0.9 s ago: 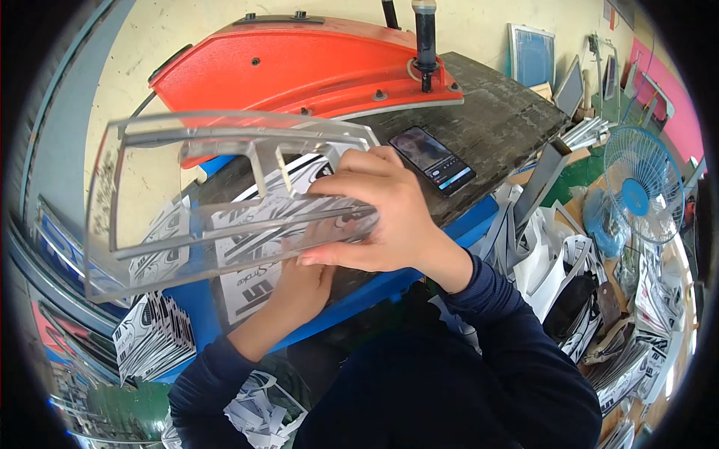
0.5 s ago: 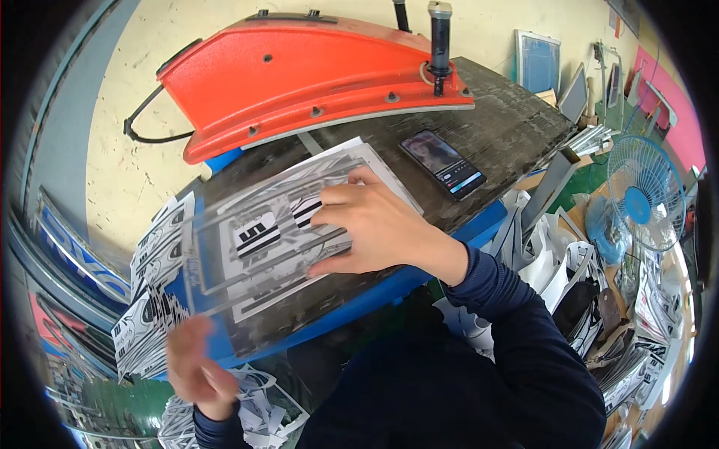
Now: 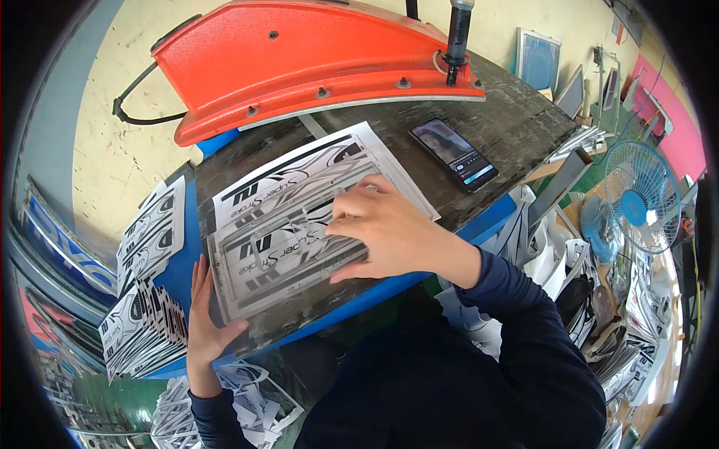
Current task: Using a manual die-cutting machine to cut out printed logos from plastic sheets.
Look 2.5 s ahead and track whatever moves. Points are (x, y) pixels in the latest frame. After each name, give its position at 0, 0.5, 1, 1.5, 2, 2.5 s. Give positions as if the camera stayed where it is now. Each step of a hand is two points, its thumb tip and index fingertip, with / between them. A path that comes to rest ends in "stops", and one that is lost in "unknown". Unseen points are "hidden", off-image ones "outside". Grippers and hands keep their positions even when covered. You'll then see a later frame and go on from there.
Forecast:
clear acrylic cutting die: (298, 247) (309, 241) (310, 242) (314, 239) (313, 248) (311, 242)
right hand: (341, 279)/(333, 224) (391, 252)/(380, 171) (387, 256)/(377, 174) (396, 255)/(385, 173) unknown

